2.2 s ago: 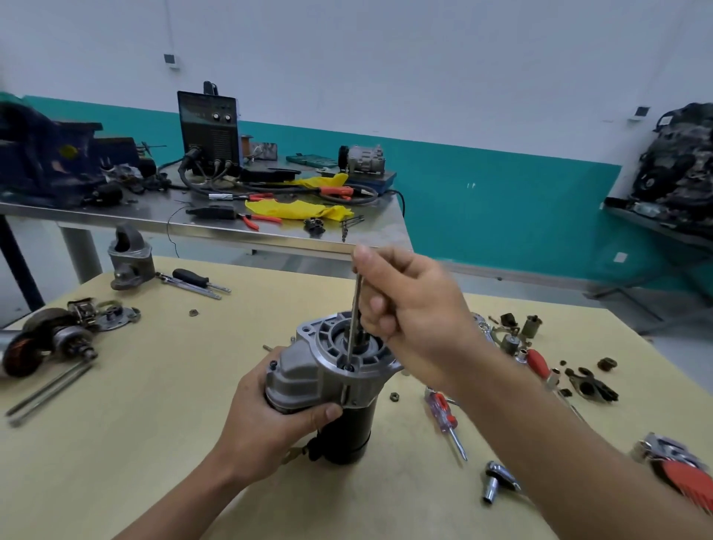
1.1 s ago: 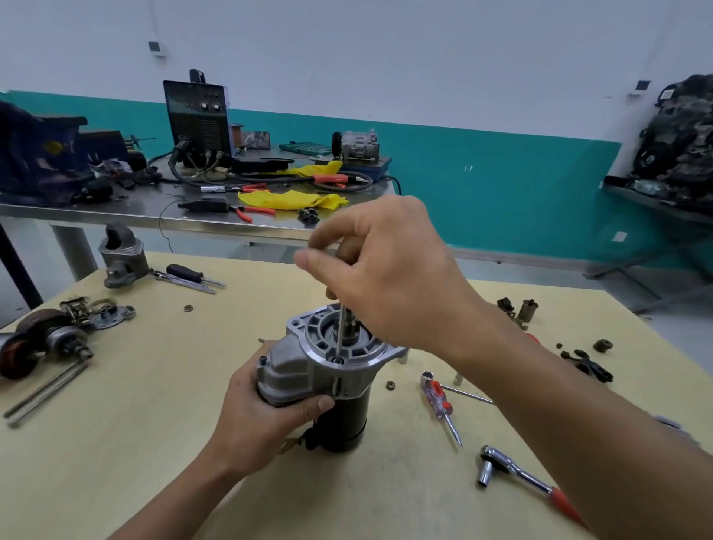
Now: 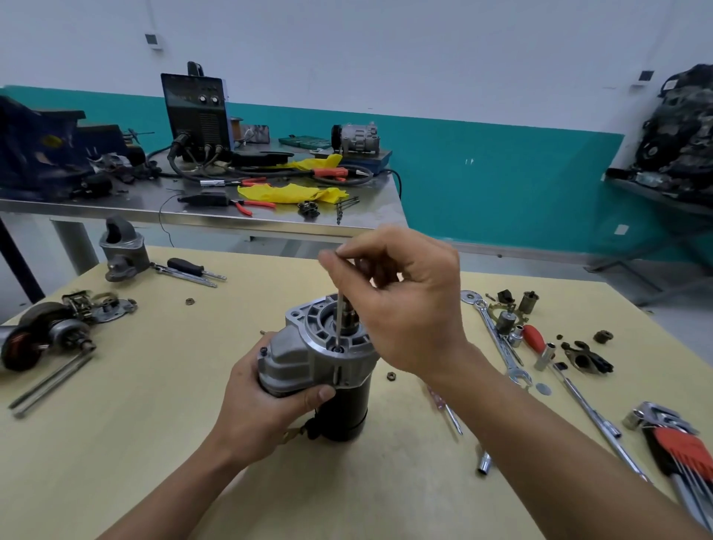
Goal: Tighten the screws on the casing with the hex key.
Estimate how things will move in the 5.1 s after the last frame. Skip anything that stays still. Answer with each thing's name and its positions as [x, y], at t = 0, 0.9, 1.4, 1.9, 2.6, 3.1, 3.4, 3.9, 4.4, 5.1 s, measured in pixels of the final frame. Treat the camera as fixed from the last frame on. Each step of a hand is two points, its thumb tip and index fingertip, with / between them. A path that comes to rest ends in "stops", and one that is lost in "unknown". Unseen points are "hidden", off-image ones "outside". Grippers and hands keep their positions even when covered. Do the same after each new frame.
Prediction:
larger silver hex key: [340, 311] [345, 328] [334, 323] [336, 290] [371, 271] [385, 272] [384, 277] stops
right hand: [326, 256]/[335, 261] [340, 227]/[335, 240] [329, 277]/[327, 255] [313, 299]/[327, 303] [367, 242]/[364, 246] [383, 254]/[367, 266] [379, 260]/[365, 274] [374, 260]/[363, 256] [372, 264]/[365, 254] [376, 262]/[368, 268]

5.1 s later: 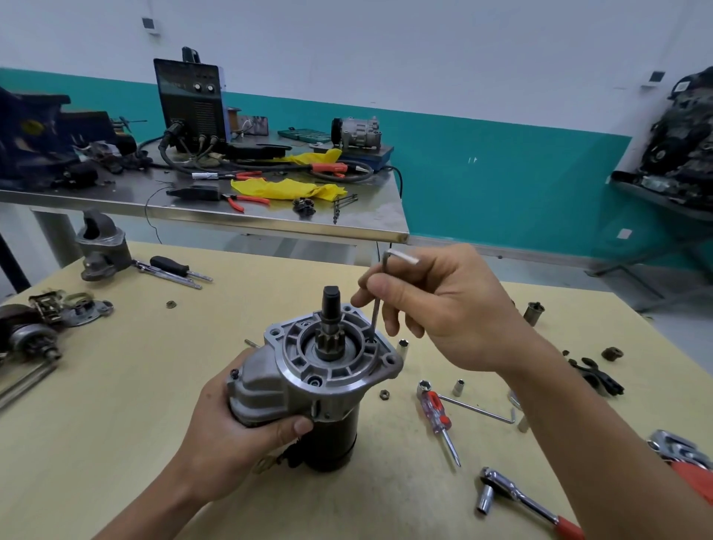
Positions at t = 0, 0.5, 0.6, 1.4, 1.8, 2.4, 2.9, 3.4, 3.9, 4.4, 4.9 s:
larger silver hex key: [378, 301] [380, 300] [380, 300] [313, 270] [310, 272] [309, 276] [304, 278] [306, 276] [313, 274] stops
left hand: [309, 418]/[297, 355] [296, 417]/[275, 334] [297, 412]/[278, 332] [304, 398]/[291, 351] stops
right hand: [368, 280]/[358, 288] [373, 275]/[361, 280] [365, 279]/[371, 285] [312, 232]/[302, 238] [308, 241]/[296, 247] [300, 265]/[304, 255] [299, 280]/[289, 267] [296, 280]/[289, 274] [300, 277]/[293, 283] [307, 267]/[292, 274] [299, 285]/[321, 289]

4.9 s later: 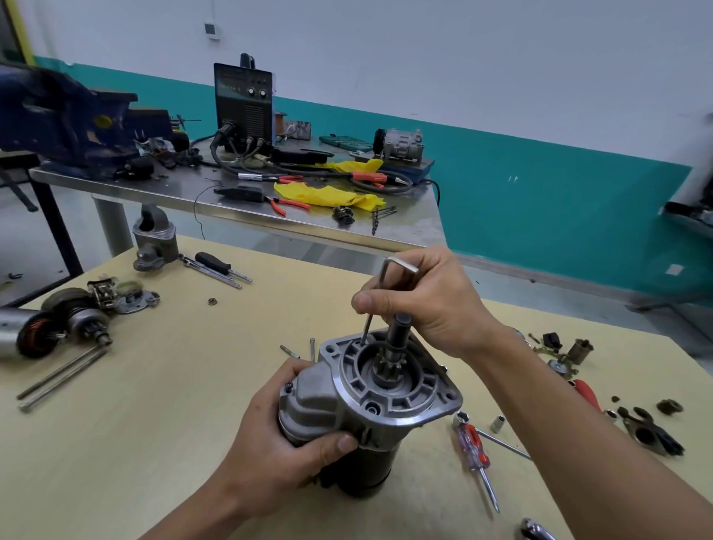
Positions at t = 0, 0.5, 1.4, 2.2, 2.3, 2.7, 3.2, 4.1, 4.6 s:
starter motor with silver casing: [363, 415] [370, 412] [398, 421] [399, 418] [398, 417] [402, 419] [399, 420] [397, 422] [402, 431]
larger silver hex key: [375, 294] [440, 237] [522, 395] [540, 386] [530, 418] [540, 416] [514, 513] stops
thinner silver hex key: [505, 443] [505, 443] [505, 443] [505, 443] [505, 443] [505, 443] [501, 441] [530, 411] [384, 338]
left hand: [355, 424]/[338, 368] [369, 434]/[344, 371] [393, 440]/[369, 383] [389, 438]/[377, 388] [389, 437]/[376, 386] [390, 438]/[378, 376] [380, 440]/[367, 374] [369, 438]/[353, 358] [367, 412]/[363, 369]
right hand: [357, 306]/[375, 310] [440, 202]/[424, 220] [514, 358]/[494, 378] [521, 341]/[511, 367] [513, 374]/[507, 401] [521, 358]/[520, 399] [518, 432]/[537, 458] [574, 406]/[590, 417] [399, 314]/[410, 326]

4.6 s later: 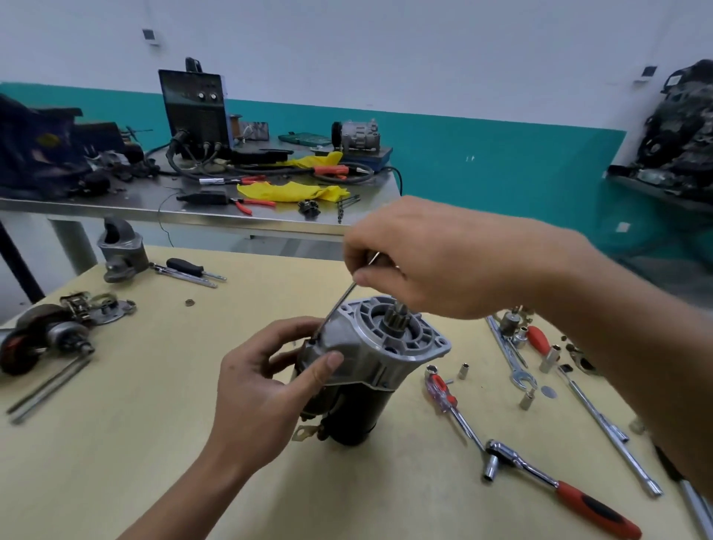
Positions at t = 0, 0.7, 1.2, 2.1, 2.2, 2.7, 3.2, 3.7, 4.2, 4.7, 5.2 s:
starter motor with silver casing: [363, 366] [354, 363] [360, 363] [342, 382] [342, 382] [342, 382] [342, 382] [342, 382] [342, 382] [342, 382] [361, 366]
thinner silver hex key: [343, 297] [330, 292] [330, 283] [329, 261] [330, 261] [337, 261] [339, 262] [348, 268] [335, 265] [341, 290] [336, 298]
left hand: [334, 357]/[326, 322] [322, 344]/[314, 317] [314, 319]/[323, 317] [328, 307]/[331, 296] [335, 308]/[334, 297] [334, 306]/[338, 287] [322, 304]/[337, 307] [333, 305]/[340, 305] [337, 310]/[341, 294] [340, 306]/[341, 312] [357, 369]/[330, 306]
right hand: [347, 268]/[358, 278] [334, 265]/[344, 274] [315, 251]/[320, 266] [309, 274]/[319, 285] [310, 270]/[318, 279] [313, 268]/[313, 280] [328, 272]/[316, 277] [308, 272]/[317, 282] [309, 273]/[319, 283] [338, 263]/[334, 267] [318, 246]/[361, 274]

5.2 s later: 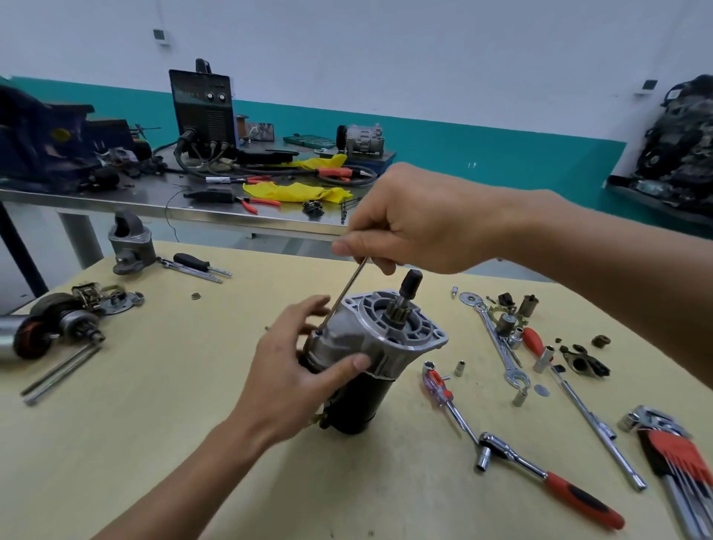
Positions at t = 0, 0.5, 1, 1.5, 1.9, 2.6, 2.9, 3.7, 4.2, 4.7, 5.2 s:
starter motor with silver casing: [365, 354] [367, 358] [370, 355] [366, 359] [364, 354] [371, 346] [372, 347] [383, 353] [386, 353] [383, 353] [378, 348]
larger silver hex key: [459, 418] [459, 418] [459, 418] [459, 418] [459, 418] [459, 418] [459, 418] [459, 418] [458, 413] [472, 415] [435, 301]
thinner silver hex key: [346, 287] [337, 277] [333, 285] [326, 290] [312, 261] [336, 248] [347, 251] [472, 373] [508, 411] stops
left hand: [361, 358]/[337, 300] [353, 338]/[340, 304] [361, 347]/[346, 311] [332, 320]/[347, 300] [324, 316]/[342, 305] [328, 311]/[343, 299] [326, 310]/[344, 295] [364, 359]/[372, 313] [363, 360]/[363, 305] [355, 355]/[329, 265] [384, 379]/[380, 274]
right hand: [330, 241]/[369, 269] [349, 223]/[352, 252] [352, 215]/[398, 250] [324, 242]/[355, 279] [353, 270]/[353, 249] [336, 249]/[355, 250] [340, 244]/[356, 247] [474, 377]/[475, 389] [460, 408]/[473, 415] [453, 400]/[472, 401] [418, 317]/[410, 323]

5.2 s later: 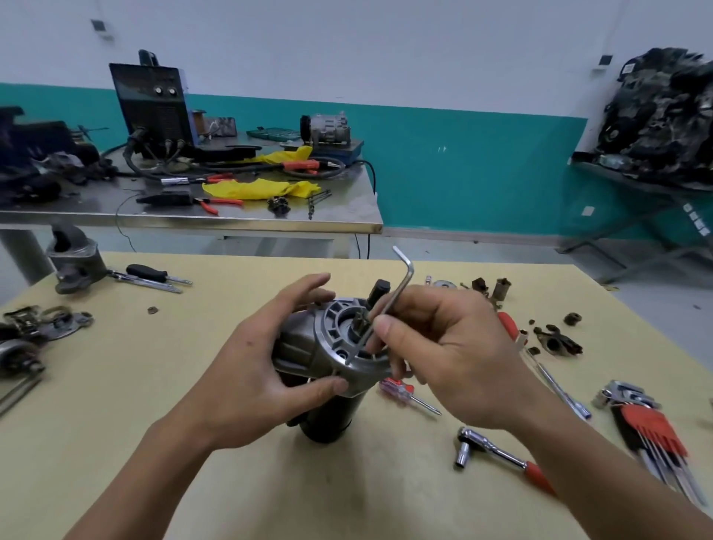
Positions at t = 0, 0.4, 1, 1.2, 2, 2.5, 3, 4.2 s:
starter motor with silver casing: [330, 363] [330, 362] [330, 373] [331, 373] [329, 374] [339, 368] [350, 361] [351, 366]
larger silver hex key: [387, 306] [381, 300] [379, 291] [381, 286] [379, 280] [371, 292] [364, 303] [435, 294]
left hand: [345, 392]/[333, 277] [342, 379]/[337, 294] [367, 333]/[377, 319] [361, 326]/[380, 324] [367, 324]/[376, 316] [365, 324]/[379, 328] [387, 380]/[366, 316] [389, 315]/[429, 304]
right hand: [376, 322]/[366, 330] [371, 316]/[360, 322] [356, 311]/[360, 319] [366, 301]/[358, 286] [362, 290]/[354, 282] [375, 263]/[348, 238] [362, 264]/[401, 273] [438, 266]/[438, 286]

